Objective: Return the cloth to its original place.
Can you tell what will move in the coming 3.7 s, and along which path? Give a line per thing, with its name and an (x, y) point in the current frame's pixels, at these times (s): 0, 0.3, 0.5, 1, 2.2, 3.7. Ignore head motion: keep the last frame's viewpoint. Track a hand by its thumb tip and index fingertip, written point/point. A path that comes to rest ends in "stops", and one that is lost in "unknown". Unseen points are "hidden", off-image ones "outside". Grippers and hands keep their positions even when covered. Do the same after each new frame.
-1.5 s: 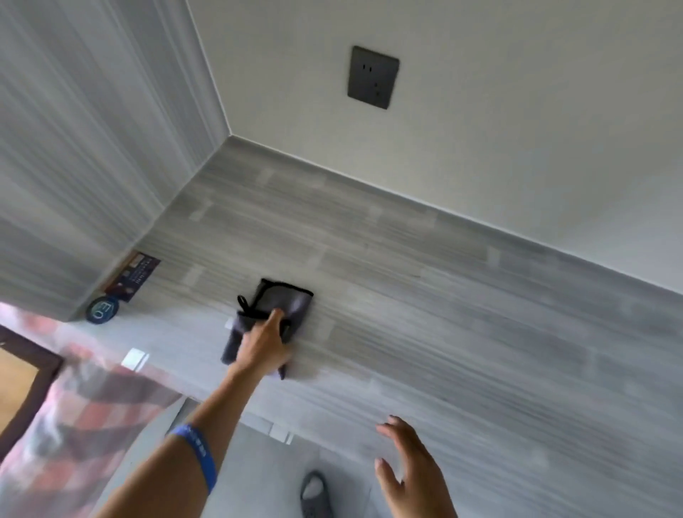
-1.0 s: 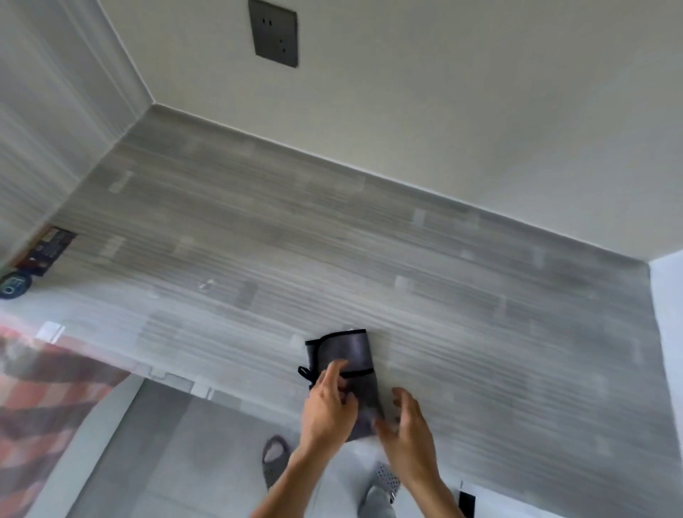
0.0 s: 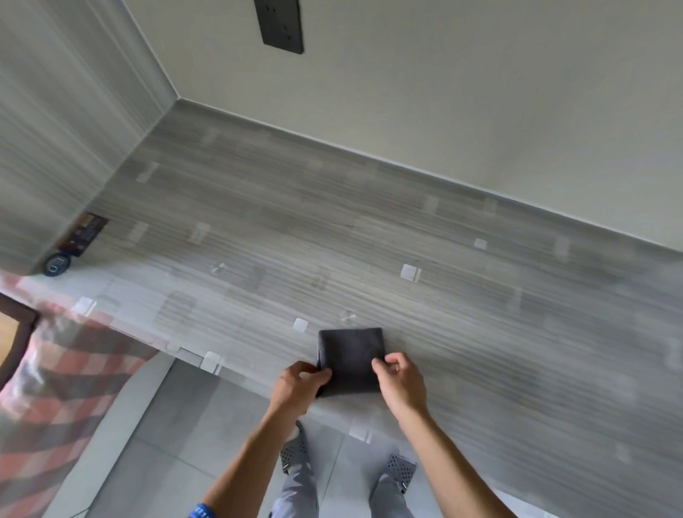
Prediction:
dark gray folded cloth: (351, 361) (352, 368) (363, 366) (405, 308) (452, 367) outside
left hand: (326, 372)/(322, 380) (338, 377)/(327, 369) (344, 371)/(339, 365) (378, 337)/(378, 315) (444, 380)/(431, 352) (503, 402)/(513, 323)
right hand: (376, 361)/(381, 364) (366, 370)/(379, 366) (380, 374)/(386, 369) (426, 340)/(431, 317) (490, 405)/(463, 401) (649, 287)/(668, 270)

